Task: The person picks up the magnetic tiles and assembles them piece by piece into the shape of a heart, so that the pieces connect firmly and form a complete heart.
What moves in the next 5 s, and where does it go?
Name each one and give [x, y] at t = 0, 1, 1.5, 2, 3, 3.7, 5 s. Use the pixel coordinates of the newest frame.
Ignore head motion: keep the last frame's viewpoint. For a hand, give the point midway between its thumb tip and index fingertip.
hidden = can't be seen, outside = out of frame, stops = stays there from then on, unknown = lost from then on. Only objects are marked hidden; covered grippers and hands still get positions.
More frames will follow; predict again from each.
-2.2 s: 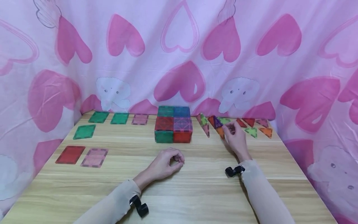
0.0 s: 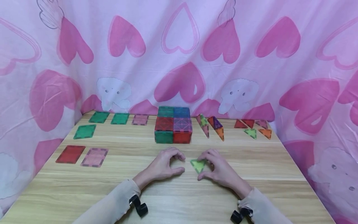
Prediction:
lime green triangle tile: [197, 165] [188, 168] [185, 168] [179, 164] [179, 161] stops
lime green triangle tile: [251, 133] [251, 133] [250, 139] [249, 143] [253, 144] [220, 150] [190, 160]
left hand: [185, 166] [185, 174] [189, 167] [184, 166] stops
right hand: [198, 172] [256, 140] [254, 144] [253, 141] [253, 144] [217, 152] [214, 138]

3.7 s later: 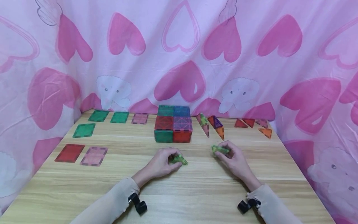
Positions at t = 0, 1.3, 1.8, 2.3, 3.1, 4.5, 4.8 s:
lime green triangle tile: [220, 150] [190, 159] stops
red triangle tile: [240, 124] [240, 124] [240, 124] [239, 124] [244, 137] [202, 162] [202, 162]
right hand: [218, 152] [214, 137] [241, 128] [241, 131] [242, 135] [195, 166] [195, 165]

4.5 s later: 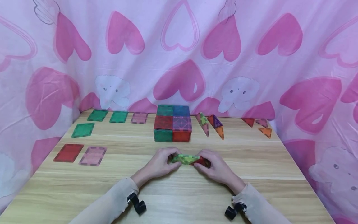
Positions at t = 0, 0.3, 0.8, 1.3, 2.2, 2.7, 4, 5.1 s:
lime green triangle tile: [178, 159] [178, 158] [187, 161] [217, 157] [235, 130] [227, 119] stops
lime green triangle tile: [190, 159] [190, 159] [198, 160] [230, 158] [240, 134] [232, 124] stops
red triangle tile: [201, 162] [201, 162] [210, 162] [241, 162] [246, 142] [236, 130] stops
orange triangle tile: [266, 132] [266, 132] [266, 132] [266, 132] [266, 132] [266, 132] [265, 136] [204, 164]
right hand: [194, 165] [194, 165] [203, 165] [238, 163] [246, 143] [237, 130] [266, 138] [205, 169]

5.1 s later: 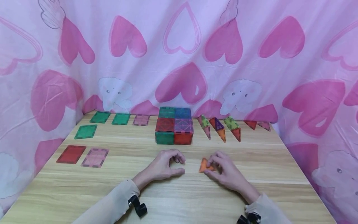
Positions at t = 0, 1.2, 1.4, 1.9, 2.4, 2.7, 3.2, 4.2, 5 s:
orange triangle tile: [205, 166] [189, 168] [189, 168] [188, 169] [184, 163] stops
red triangle tile: [251, 124] [251, 124] [251, 124] [251, 123] [249, 132] [251, 135] [259, 143] [211, 161] [197, 163]
right hand: [207, 172] [251, 139] [258, 133] [251, 131] [251, 136] [251, 135] [256, 140] [207, 162] [192, 166]

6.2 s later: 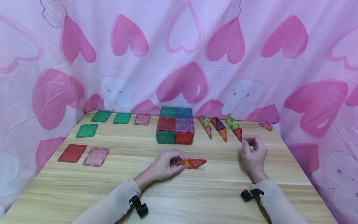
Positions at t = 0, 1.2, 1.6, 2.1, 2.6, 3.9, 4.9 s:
orange triangle tile: [186, 164] [186, 163] [185, 164] [186, 163] [186, 163] [190, 169] [192, 174]
red triangle tile: [197, 163] [197, 162] [197, 163] [197, 162] [197, 163] [201, 167] [204, 172]
pink triangle tile: [267, 126] [266, 126] [263, 131] [260, 141] [253, 152] [212, 168] [216, 174]
left hand: [185, 167] [185, 167] [185, 167] [185, 167] [185, 167] [183, 166] [102, 155]
right hand: [246, 141] [263, 131] [263, 133] [261, 141] [249, 155] [210, 173] [213, 178]

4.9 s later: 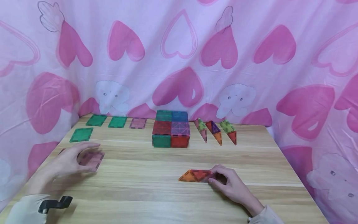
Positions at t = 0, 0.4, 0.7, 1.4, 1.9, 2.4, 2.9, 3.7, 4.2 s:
lime green triangle tile: [225, 124] [225, 124] [225, 124] [225, 124] [225, 124] [225, 124] [225, 125] [229, 145] [220, 149]
lime green triangle tile: [229, 129] [229, 129] [229, 129] [229, 129] [229, 129] [229, 129] [231, 129] [238, 149] [231, 151]
red triangle tile: [233, 136] [233, 136] [233, 136] [233, 136] [233, 136] [233, 136] [237, 135] [246, 154] [240, 156]
pink square tile: [92, 161] [97, 161] [118, 161] [172, 166] [180, 168] stops
left hand: [97, 159] [98, 163] [120, 163] [174, 168] [181, 171] stops
right hand: [209, 180] [208, 182] [207, 182] [206, 183] [208, 182] [236, 142] [235, 129] [242, 152] [234, 153]

